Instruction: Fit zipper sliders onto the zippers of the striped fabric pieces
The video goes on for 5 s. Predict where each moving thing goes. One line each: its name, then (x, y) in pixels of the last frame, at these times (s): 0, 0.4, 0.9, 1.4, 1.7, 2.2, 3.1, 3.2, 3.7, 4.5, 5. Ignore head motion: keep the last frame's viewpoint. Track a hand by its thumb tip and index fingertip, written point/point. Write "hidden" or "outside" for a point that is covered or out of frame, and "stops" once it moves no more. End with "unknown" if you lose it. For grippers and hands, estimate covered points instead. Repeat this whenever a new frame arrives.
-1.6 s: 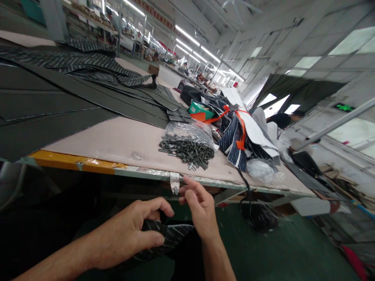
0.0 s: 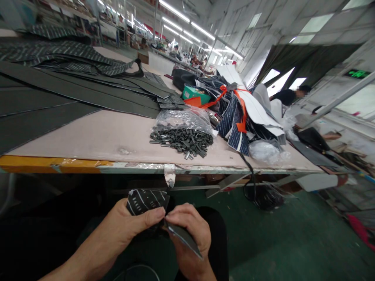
dark striped fabric piece with zipper: (159, 211) (160, 222) (160, 218) (161, 216) (160, 215) (161, 214) (165, 203) (166, 202) (165, 212) (164, 212) (166, 204)
left hand: (165, 209)/(162, 208) (164, 196)/(159, 214) (168, 192)/(159, 211) (172, 189)/(165, 208) (171, 190)/(163, 209) (171, 190)/(167, 204) (171, 188)/(168, 190) (173, 184)/(171, 183) (173, 193)/(174, 195) (173, 192)/(171, 193) (165, 208)/(166, 212)
right hand: (166, 228)/(163, 224) (182, 199)/(175, 222) (177, 193)/(179, 215) (176, 190)/(179, 210) (177, 191)/(179, 212) (177, 186)/(178, 206) (174, 195)/(173, 196) (172, 193)/(171, 196) (174, 195)/(172, 203) (174, 189)/(173, 195) (178, 200)/(173, 192)

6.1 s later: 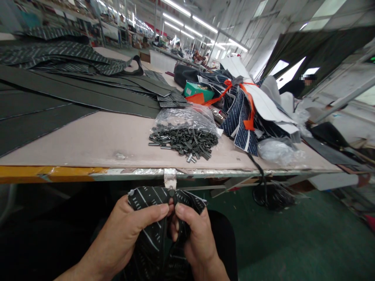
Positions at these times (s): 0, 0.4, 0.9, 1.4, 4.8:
dark striped fabric piece with zipper: (164, 228) (164, 229) (164, 229) (165, 215) hidden
left hand: (174, 205)/(175, 213) (174, 204)/(176, 214) (174, 206)/(173, 214) (163, 223)/(165, 221) (123, 267)/(128, 277)
right hand: (177, 206)/(172, 221) (176, 208)/(179, 228) (176, 204)/(174, 222) (177, 210)/(172, 200) (169, 203)/(168, 202)

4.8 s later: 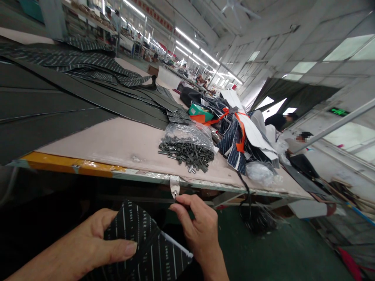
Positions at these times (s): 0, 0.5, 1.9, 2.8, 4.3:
dark striped fabric piece with zipper: (146, 246) (150, 239) (166, 230) (163, 225) (166, 216)
left hand: (141, 248)/(142, 259) (152, 239)/(155, 235) (175, 208)/(170, 219) (176, 202)/(170, 211) (180, 196)/(173, 207)
right hand: (176, 203)/(174, 203) (191, 195)/(182, 190) (184, 217)/(182, 228) (183, 201)/(184, 214) (182, 195)/(184, 207)

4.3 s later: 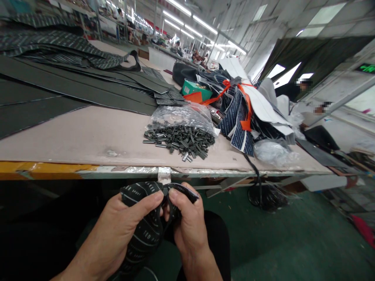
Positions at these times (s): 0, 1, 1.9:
left hand: (168, 194)/(162, 206) (166, 202)/(164, 206) (162, 195)/(164, 200)
right hand: (171, 191)/(176, 204) (172, 198)/(176, 211) (170, 212)/(169, 204)

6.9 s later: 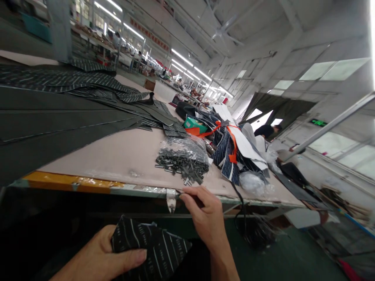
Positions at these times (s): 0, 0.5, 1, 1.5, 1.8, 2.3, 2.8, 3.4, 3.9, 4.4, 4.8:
dark striped fabric piece with zipper: (152, 250) (147, 264) (148, 262) (160, 266) (160, 255) (162, 244) (158, 239) (162, 235) stops
small dark zipper slider: (179, 192) (172, 210) (171, 208) (173, 210) stops
left hand: (150, 257)/(159, 247) (149, 266)/(157, 248) (148, 265)/(158, 241) (164, 249)/(164, 246) (173, 241)/(162, 256) (170, 235)/(166, 236) (167, 217)/(154, 236) (172, 218)/(162, 232) (173, 216)/(159, 233) (174, 216)/(162, 229) (174, 214)/(164, 227)
right hand: (184, 195)/(181, 195) (171, 218)/(167, 219) (171, 213)/(166, 210) (171, 247)/(171, 234) (176, 250)/(172, 247) (169, 251)/(174, 241) (186, 222)/(181, 239) (179, 218)/(175, 232) (178, 216)/(179, 234) (178, 216)/(177, 232) (178, 215)/(177, 229)

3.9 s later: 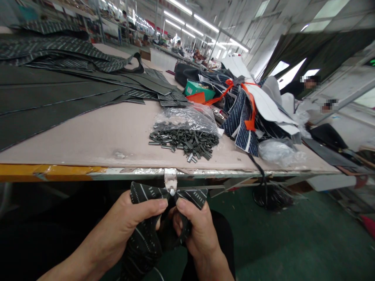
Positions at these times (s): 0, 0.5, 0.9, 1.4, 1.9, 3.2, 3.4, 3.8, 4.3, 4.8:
left hand: (170, 201)/(156, 219) (172, 200)/(160, 214) (172, 198)/(162, 212) (171, 200)/(161, 214) (173, 200)/(163, 211) (176, 200)/(175, 191) (174, 205)/(172, 194) (176, 206)/(172, 203) (176, 196)/(174, 188) (161, 222)/(161, 236)
right hand: (178, 200)/(183, 217) (178, 199)/(180, 215) (177, 199)/(178, 213) (178, 201)/(176, 214) (176, 202)/(175, 211) (175, 201)/(172, 202) (175, 204)/(173, 204) (175, 202)/(173, 200) (175, 195)/(172, 196) (178, 225)/(173, 212)

